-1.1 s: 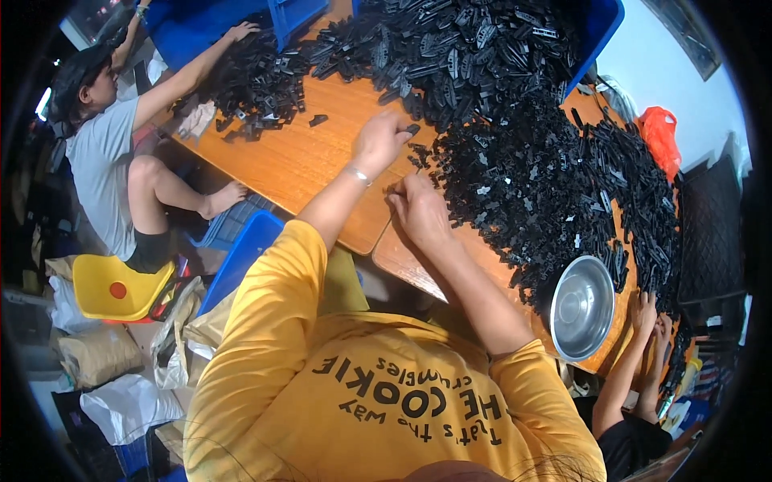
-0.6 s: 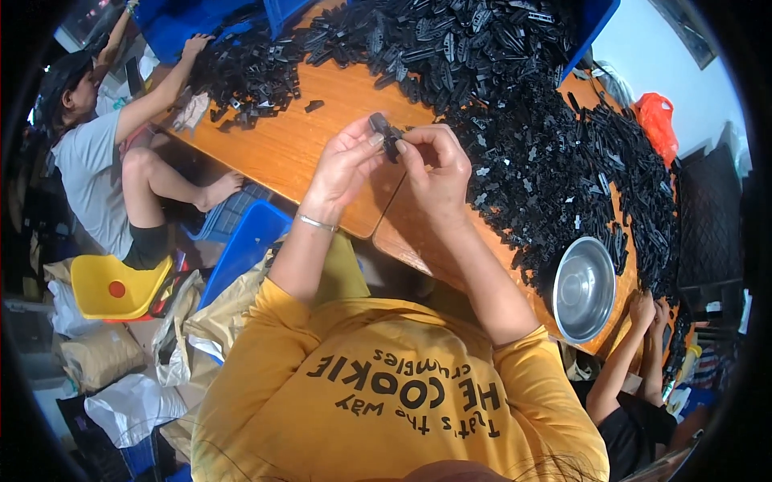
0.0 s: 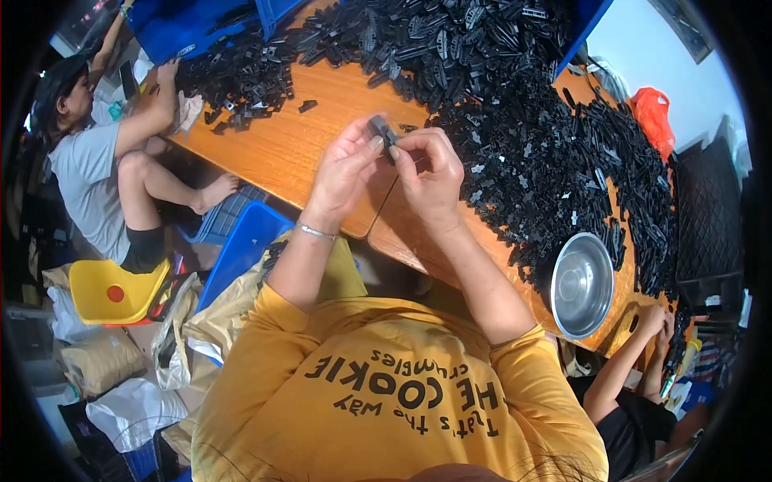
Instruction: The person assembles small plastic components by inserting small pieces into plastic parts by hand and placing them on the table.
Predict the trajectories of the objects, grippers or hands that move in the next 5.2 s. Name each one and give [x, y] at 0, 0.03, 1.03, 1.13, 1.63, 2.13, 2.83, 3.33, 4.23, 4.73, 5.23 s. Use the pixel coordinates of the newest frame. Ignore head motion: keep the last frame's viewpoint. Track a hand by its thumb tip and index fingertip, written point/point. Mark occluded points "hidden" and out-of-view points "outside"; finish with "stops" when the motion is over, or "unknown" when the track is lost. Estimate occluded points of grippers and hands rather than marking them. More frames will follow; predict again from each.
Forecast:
long black plastic part: [384, 136] [383, 137] [370, 179] [369, 180] [366, 190] hidden hidden hidden hidden hidden hidden
long black plastic part: hidden hidden hidden hidden hidden hidden hidden [371, 106] [386, 119] [384, 128] [383, 139]
left hand: [377, 137]/[381, 114] [375, 137]/[380, 114] [370, 154]/[381, 164] [369, 162]/[379, 168] [366, 198]/[370, 174] [322, 176]/[324, 163] [385, 102]/[388, 94] [367, 107]/[365, 93] [377, 117]/[382, 97] [383, 137]/[380, 111] [388, 151]/[384, 123]
right hand: [396, 150]/[403, 148] [396, 151]/[403, 148] [397, 181]/[396, 175] [395, 184]/[395, 179] [371, 203]/[382, 189] [409, 146]/[412, 142] [390, 173]/[402, 164] [395, 142]/[408, 138] [399, 128]/[403, 124] [394, 143]/[401, 138] [393, 159]/[404, 153]

